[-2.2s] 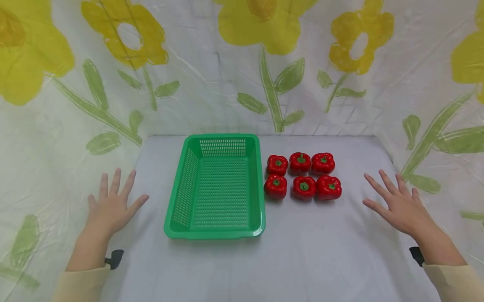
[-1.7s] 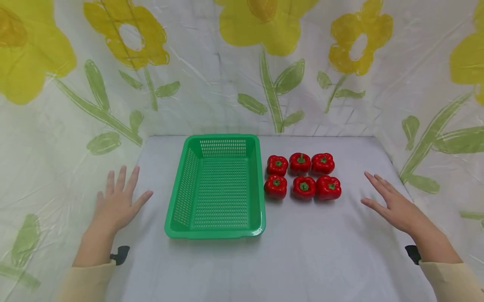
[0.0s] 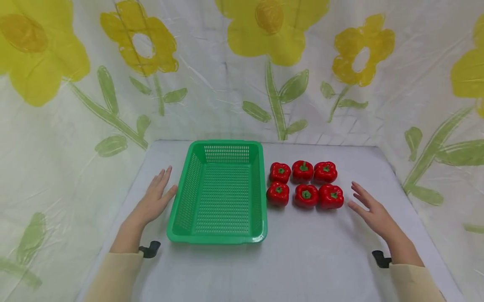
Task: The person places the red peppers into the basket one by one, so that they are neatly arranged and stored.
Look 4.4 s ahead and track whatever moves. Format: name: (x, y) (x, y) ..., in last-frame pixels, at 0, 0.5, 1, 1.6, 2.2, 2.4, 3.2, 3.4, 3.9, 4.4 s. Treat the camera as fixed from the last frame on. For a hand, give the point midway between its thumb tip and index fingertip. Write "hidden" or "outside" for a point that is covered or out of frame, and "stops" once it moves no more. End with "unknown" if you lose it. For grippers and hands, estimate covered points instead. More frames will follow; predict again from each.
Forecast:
red bell pepper: (331, 196) (331, 196) (331, 196) (331, 196) (332, 197) (333, 196) (342, 185) (343, 183) (339, 177) (331, 173)
left hand: (170, 177) (177, 174) (181, 173) (182, 175) unknown
right hand: (346, 191) (339, 192) (337, 192) (336, 193) (336, 193) (338, 193) (348, 181) (348, 178) (345, 173) (335, 168)

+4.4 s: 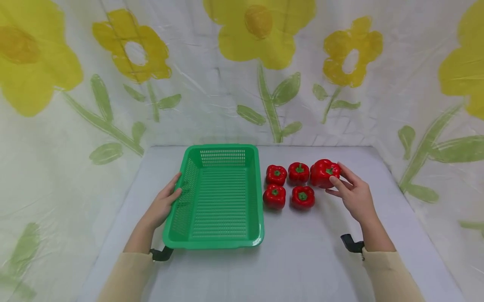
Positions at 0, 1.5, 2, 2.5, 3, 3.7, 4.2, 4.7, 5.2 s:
red bell pepper: (326, 174) (296, 159) (284, 156) (274, 154) (265, 155) (248, 151) (233, 152) (224, 151) (216, 153)
right hand: (330, 169) (300, 154) (289, 151) (278, 149) (268, 150) (250, 146) (236, 146) (225, 145) (216, 147)

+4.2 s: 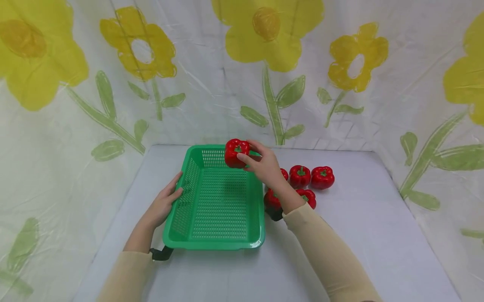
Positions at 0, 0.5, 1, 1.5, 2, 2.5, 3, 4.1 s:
red bell pepper: (237, 153) (228, 151) (219, 153) (214, 154) (212, 159) (210, 165) stops
right hand: (239, 147) (229, 145) (220, 147) (213, 148) (211, 154) (209, 159) (210, 161) (213, 150)

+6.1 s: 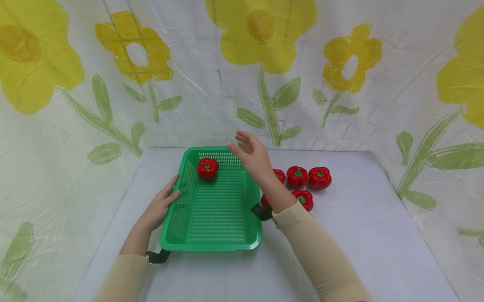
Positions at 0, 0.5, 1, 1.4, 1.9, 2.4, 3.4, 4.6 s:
right hand: (229, 137) (243, 139) (258, 146) (268, 151) (282, 160) (291, 168) (303, 187) (301, 198)

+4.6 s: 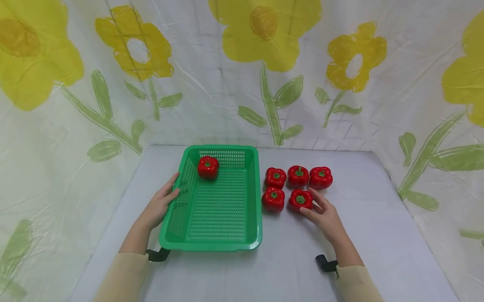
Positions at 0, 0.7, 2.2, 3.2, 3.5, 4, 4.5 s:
red bell pepper: (301, 200) (302, 199) (296, 180) (281, 171) (274, 168) (262, 163) (253, 159)
right hand: (302, 198) (304, 196) (299, 174) (283, 164) (278, 160) (267, 155) (258, 152)

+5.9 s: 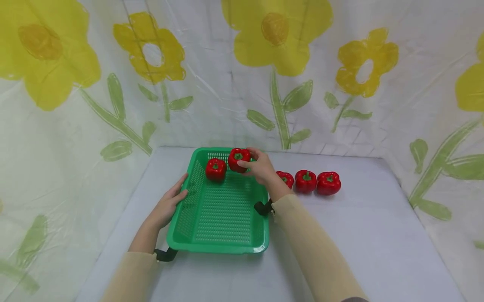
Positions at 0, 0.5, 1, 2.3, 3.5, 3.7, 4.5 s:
red bell pepper: (240, 160) (237, 164) (236, 167) (237, 172) stops
right hand: (238, 155) (235, 158) (234, 162) (236, 168) (238, 156) (241, 154) (261, 155)

